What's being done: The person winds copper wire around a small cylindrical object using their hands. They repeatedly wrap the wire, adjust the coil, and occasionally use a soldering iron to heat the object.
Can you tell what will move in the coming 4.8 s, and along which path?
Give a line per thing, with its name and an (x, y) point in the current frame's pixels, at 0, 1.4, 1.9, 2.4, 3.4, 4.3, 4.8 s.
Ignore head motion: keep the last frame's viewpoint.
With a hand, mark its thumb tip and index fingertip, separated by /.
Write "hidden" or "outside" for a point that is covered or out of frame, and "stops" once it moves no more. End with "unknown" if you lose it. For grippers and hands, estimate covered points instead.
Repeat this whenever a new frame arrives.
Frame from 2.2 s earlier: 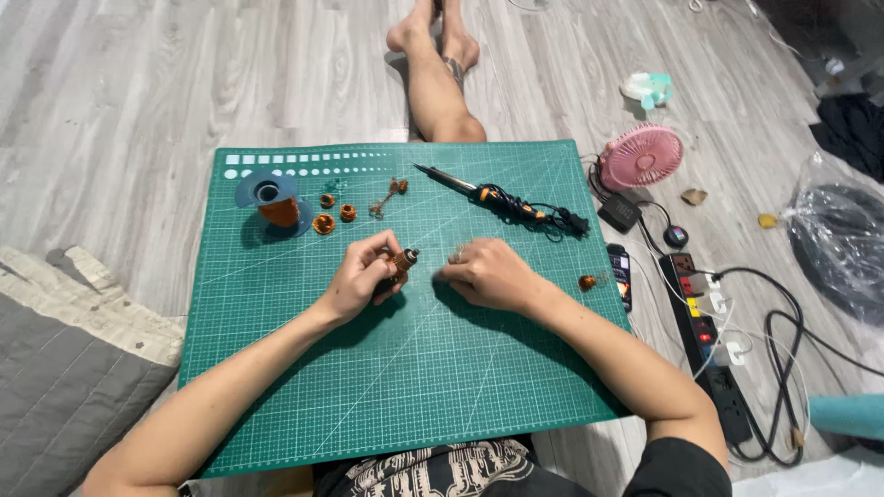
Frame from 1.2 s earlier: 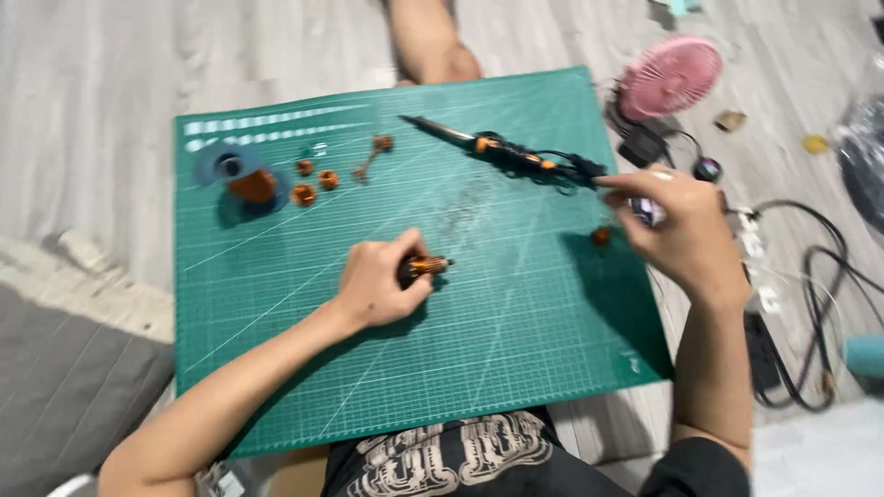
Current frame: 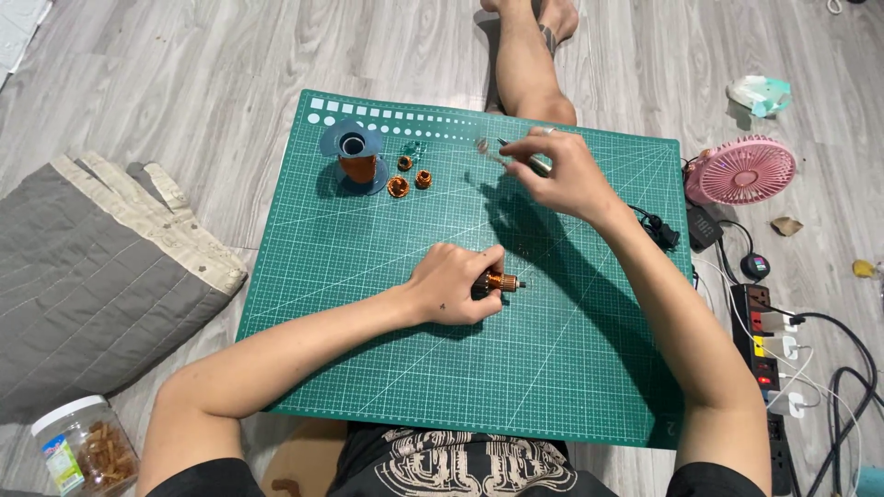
left hand: (496, 297)/(492, 277) (496, 293)/(494, 278) (497, 296)/(496, 282) (505, 303)/(496, 285) (504, 292)/(500, 272) (512, 280)/(507, 260) (510, 291)/(510, 272)
right hand: (511, 170)/(505, 158) (539, 322)/(545, 336) (845, 57)/(802, 38) (605, 235)/(585, 219) (515, 288)/(508, 270) (522, 289)/(523, 291) (532, 290)/(526, 290)

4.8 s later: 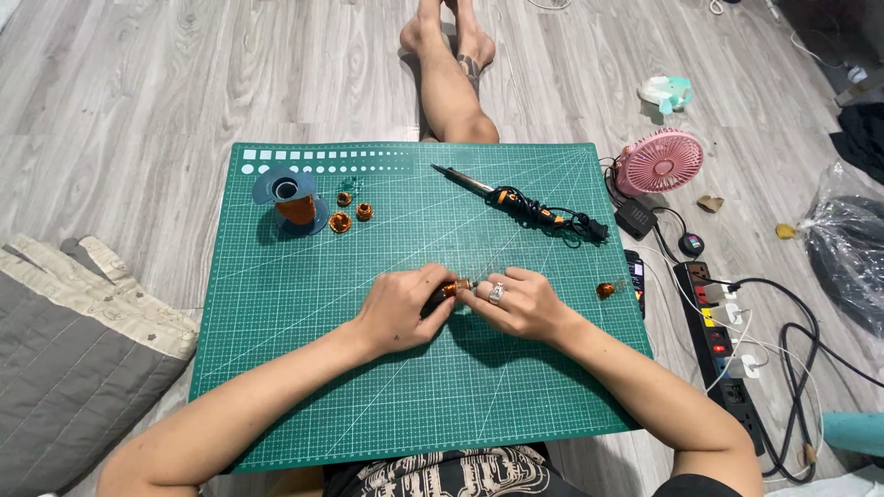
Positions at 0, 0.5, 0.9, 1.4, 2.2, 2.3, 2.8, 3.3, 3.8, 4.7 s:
copper-wound motor armature: (442, 293) (449, 302) (451, 302) (440, 268) (459, 291) (459, 291) (442, 267) (447, 274) (453, 299) (448, 278)
left hand: (455, 299)/(453, 282) (451, 310)/(455, 290) (448, 309)/(458, 288) (450, 280)/(447, 261) (443, 298)/(466, 276) (446, 296)/(467, 278) (445, 278)/(451, 253) (454, 284)/(458, 261) (447, 305)/(461, 281) (449, 285)/(456, 262)
right hand: (471, 295)/(468, 296) (470, 280)/(470, 281) (467, 277)/(468, 276) (469, 288)/(464, 288) (475, 271)/(474, 269) (474, 271)/(474, 269) (467, 286)/(467, 287) (464, 290)/(463, 295) (468, 281)/(469, 282) (468, 287)/(461, 287)

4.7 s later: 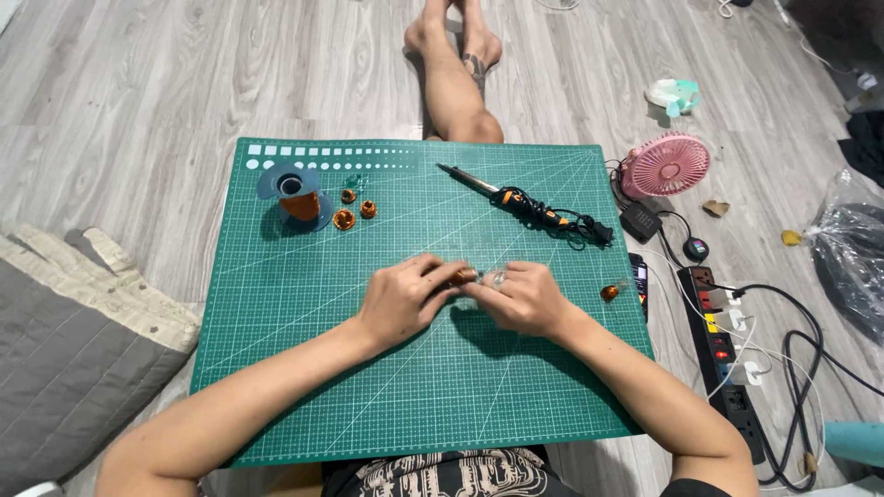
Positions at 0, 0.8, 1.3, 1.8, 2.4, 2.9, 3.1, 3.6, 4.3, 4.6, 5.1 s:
copper-wound motor armature: (454, 279) (469, 291) (444, 278) (444, 280) (446, 283) (446, 278) (445, 275) (441, 285) (435, 293) (435, 296) (452, 308)
left hand: (456, 286)/(463, 263) (458, 296)/(475, 276) (456, 287)/(465, 264) (446, 278)/(459, 269) (448, 282)/(461, 274) (448, 280)/(450, 281) (449, 275)/(448, 292) (453, 293)/(453, 289) (449, 312)/(450, 294) (443, 311)/(448, 296) (469, 324)/(465, 302)
right hand: (475, 289)/(468, 288) (479, 268)/(476, 264) (483, 271)/(472, 265) (480, 269)/(465, 257) (483, 274)/(462, 269) (484, 271)/(464, 270) (487, 270)/(466, 269) (490, 270)/(464, 274) (485, 275)/(458, 280) (477, 278)/(456, 278) (474, 277)/(456, 270)

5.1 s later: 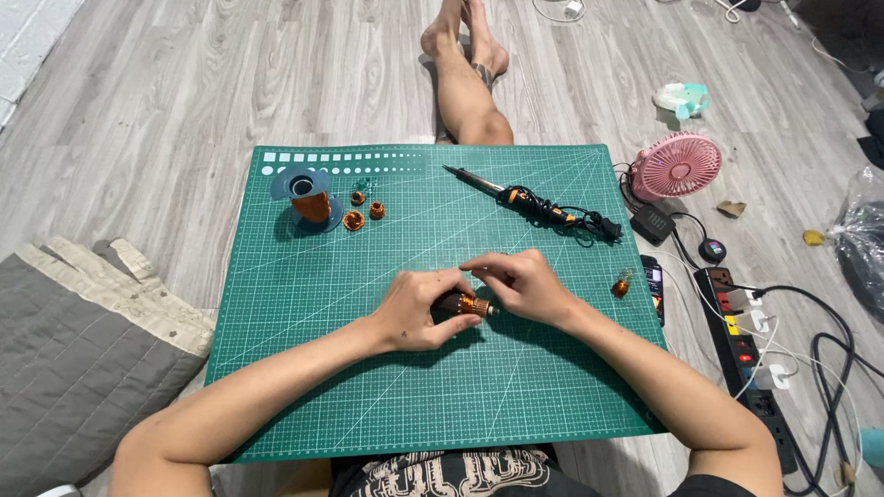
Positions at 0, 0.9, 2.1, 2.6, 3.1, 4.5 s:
copper-wound motor armature: (457, 302) (452, 284) (472, 291) (451, 266) (471, 294) (451, 269)
left hand: (475, 317)/(470, 296) (468, 296)/(467, 267) (460, 295)/(479, 274) (456, 277)/(463, 250) (463, 295)/(475, 273) (458, 280)/(464, 248)
right hand: (479, 273)/(460, 266) (483, 262)/(470, 254) (480, 265)/(481, 262) (475, 284)/(468, 285) (483, 265)/(481, 265) (482, 264)/(479, 271)

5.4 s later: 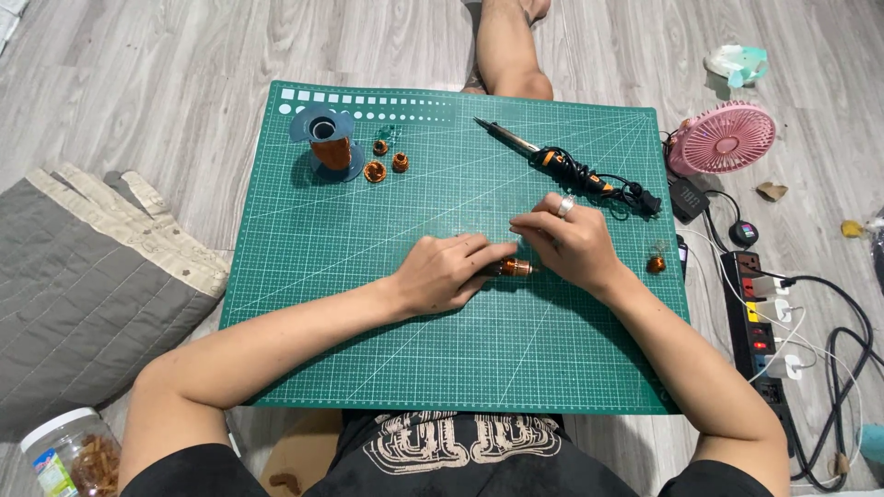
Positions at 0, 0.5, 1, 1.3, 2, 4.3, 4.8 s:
copper-wound motor armature: (503, 266) (472, 230) (469, 228) (471, 232) (465, 224) hidden hidden
thin copper wire strand: hidden hidden (549, 204) (551, 208) (554, 227) (465, 209) (445, 226)
left hand: (487, 267)/(511, 242) (484, 244)/(492, 211) (488, 241)/(493, 212) (491, 246)/(496, 217) (482, 235)/(487, 206) unknown
right hand: (519, 224)/(516, 222) (525, 221)/(523, 182) (536, 211)/(541, 185) (544, 209)/(546, 185) (543, 217)/(551, 159) (537, 243)/(533, 238) (515, 237)/(500, 235)

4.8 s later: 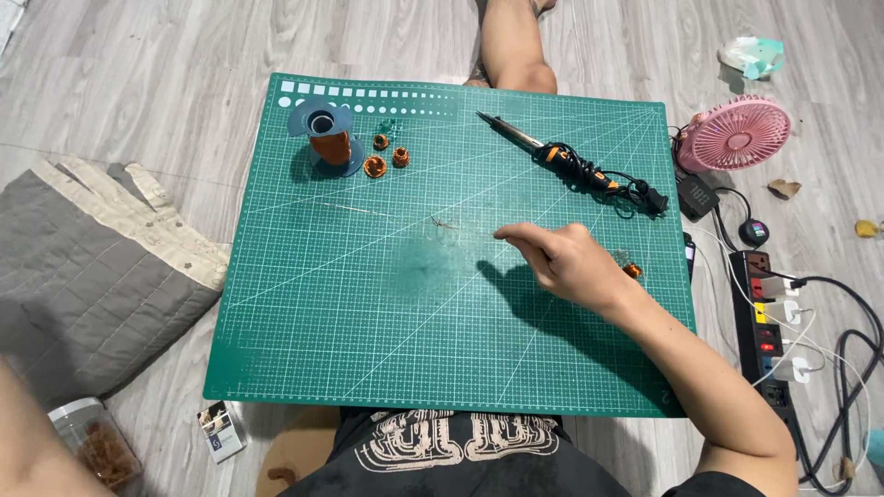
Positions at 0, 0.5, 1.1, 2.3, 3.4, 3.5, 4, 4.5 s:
copper-wound motor armature: hidden (134, 128) (463, 215) (482, 235) (496, 257) (488, 244) (481, 244) (467, 247)
thin copper wire strand: (445, 225) (470, 143) stops
right hand: (517, 236)/(501, 234) (567, 188)/(563, 155) (483, 276)/(480, 208) (522, 245)/(500, 245) (517, 225)/(501, 218) (516, 229)/(501, 220) (507, 235)/(502, 238) (498, 246)/(496, 244)

